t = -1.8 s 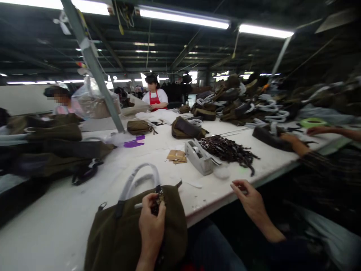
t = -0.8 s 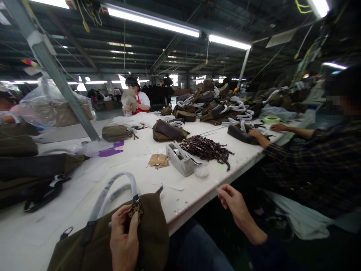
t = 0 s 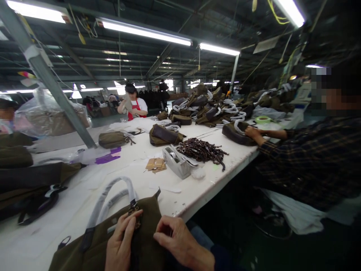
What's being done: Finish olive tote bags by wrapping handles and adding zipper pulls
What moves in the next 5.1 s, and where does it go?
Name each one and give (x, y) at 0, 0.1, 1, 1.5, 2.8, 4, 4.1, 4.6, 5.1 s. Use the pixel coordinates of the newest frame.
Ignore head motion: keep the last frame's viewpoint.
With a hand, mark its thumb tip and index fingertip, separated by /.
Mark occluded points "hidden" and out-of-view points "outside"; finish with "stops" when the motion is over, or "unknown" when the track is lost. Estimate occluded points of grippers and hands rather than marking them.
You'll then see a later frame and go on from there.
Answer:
olive tote bag with white-wrapped handles: (112, 250) (114, 247) (110, 258) outside (113, 269) stops
dark braided cord pull with metal clasp: (135, 219) (137, 218) (136, 214) (128, 222) (136, 222) (132, 228) (136, 224) (135, 227) (129, 237)
left hand: (136, 221)/(141, 213) (136, 220)/(141, 214) (136, 221)/(141, 215) (130, 222)/(133, 216) (129, 212)/(131, 211) (130, 211)/(127, 205) (135, 216)/(132, 213) (128, 217)/(127, 216) (129, 217)/(132, 215)
right hand: (157, 237)/(159, 238) (159, 238)/(161, 239) (142, 214)/(140, 211) (131, 203)/(129, 206) (142, 207)/(141, 211) (136, 208)/(138, 210) (138, 208)/(140, 211) (141, 214)/(142, 217) (138, 213)/(138, 214)

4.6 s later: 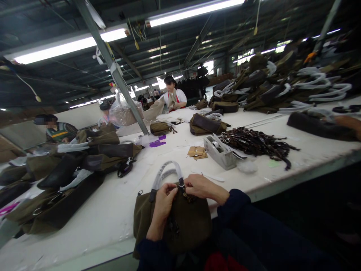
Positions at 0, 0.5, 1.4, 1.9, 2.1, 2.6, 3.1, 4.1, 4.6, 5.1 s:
dark braided cord pull with metal clasp: (183, 198) (180, 204) (179, 207) (180, 208) (181, 207) (181, 208) (190, 207) (192, 204) (192, 196) (194, 200)
left hand: (179, 189)/(177, 188) (179, 189)/(181, 188) (178, 190)/(179, 191) (181, 183)/(181, 187) (181, 186)/(181, 188) (182, 180)/(178, 178) (181, 195)/(184, 193) (181, 183)/(180, 185) (170, 175)/(170, 178) (179, 182)/(179, 182)
right hand: (188, 190)/(189, 192) (185, 188)/(185, 189) (185, 185)/(184, 186) (184, 184)/(184, 186) (187, 187)/(188, 189) (182, 188)/(181, 189) (184, 187)/(187, 190) (182, 182)/(183, 183) (192, 182)/(195, 185) (182, 181)/(185, 183)

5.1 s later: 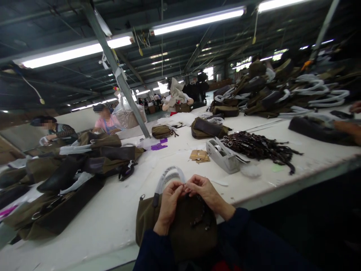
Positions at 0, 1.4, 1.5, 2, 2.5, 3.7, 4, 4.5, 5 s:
olive tote bag with white-wrapped handles: (177, 226) (179, 219) (179, 219) (179, 219) (175, 222) (174, 222) (174, 222) (176, 222) (177, 210)
dark braided cord pull with metal clasp: (199, 205) (198, 200) (199, 199) (198, 200) (193, 202) (189, 202) (189, 201) (198, 195) (197, 199)
left hand: (183, 186)/(183, 186) (182, 186)/(182, 189) (182, 186)/(183, 190) (182, 186)/(182, 190) (181, 186)/(181, 189) (181, 185)/(182, 189) (181, 184)/(181, 188) (188, 192)/(186, 193) (195, 200)/(191, 199)
right hand: (187, 185)/(190, 187) (190, 177)/(191, 181) (190, 176)/(190, 179) (187, 179)/(187, 181) (184, 182)/(185, 185) (182, 184)/(184, 188) (182, 183)/(183, 187) (207, 202)/(203, 190) (196, 216)/(191, 212)

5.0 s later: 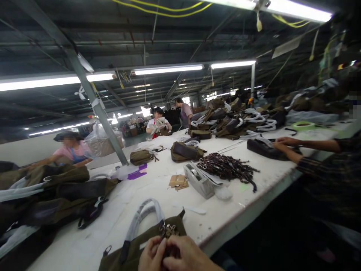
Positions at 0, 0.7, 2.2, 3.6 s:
olive tote bag with white-wrapped handles: (147, 260) outside outside outside
dark braided cord pull with metal clasp: (170, 237) (161, 250) (163, 250) hidden
left hand: (167, 239)/(165, 238) (163, 240)/(159, 239) (164, 252)/(159, 265) (161, 252)/(158, 254)
right hand: (168, 262)/(164, 257) (165, 240)/(165, 243) (160, 241)/(165, 240) (111, 225)/(107, 227)

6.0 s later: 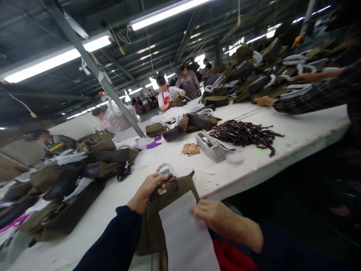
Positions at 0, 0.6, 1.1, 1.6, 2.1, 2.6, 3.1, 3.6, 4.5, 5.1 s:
olive tote bag with white-wrapped handles: (169, 215) (169, 213) (166, 213) (164, 199) (160, 198) (163, 199) (163, 201) (163, 197) stops
dark braided cord pull with metal clasp: (162, 186) (161, 190) (171, 198) (169, 192) (167, 185) (174, 190) (175, 188) (177, 190) (179, 189) hidden
white tissue wrapping sheet: (186, 235) (172, 211) (179, 212) (183, 195) (177, 194) (169, 206) (169, 209) (170, 204) (163, 205) (157, 197)
left hand: (169, 176)/(164, 182) (170, 176)/(165, 181) (175, 190)/(170, 196) unknown
right hand: (199, 214)/(198, 220) (192, 194)/(188, 197) (190, 182)/(185, 178) (175, 185)/(183, 185) (173, 175)/(179, 183) (189, 185)/(191, 189) (179, 183)/(177, 185) (179, 186)/(178, 187) (184, 190)/(183, 192) (179, 184)/(178, 187)

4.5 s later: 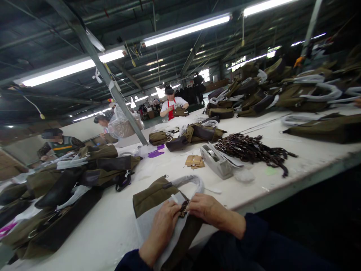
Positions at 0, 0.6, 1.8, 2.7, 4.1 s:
white tissue wrapping sheet: (165, 227) (158, 217) stops
left hand: (182, 211)/(186, 214) (175, 209)/(181, 203) (182, 212)/(187, 212) (179, 205)/(182, 211) (185, 213)/(187, 216)
right hand: (189, 211)/(188, 213) (183, 203)/(182, 205) (181, 200)/(180, 200) (188, 203)/(184, 202) (191, 221)/(185, 210)

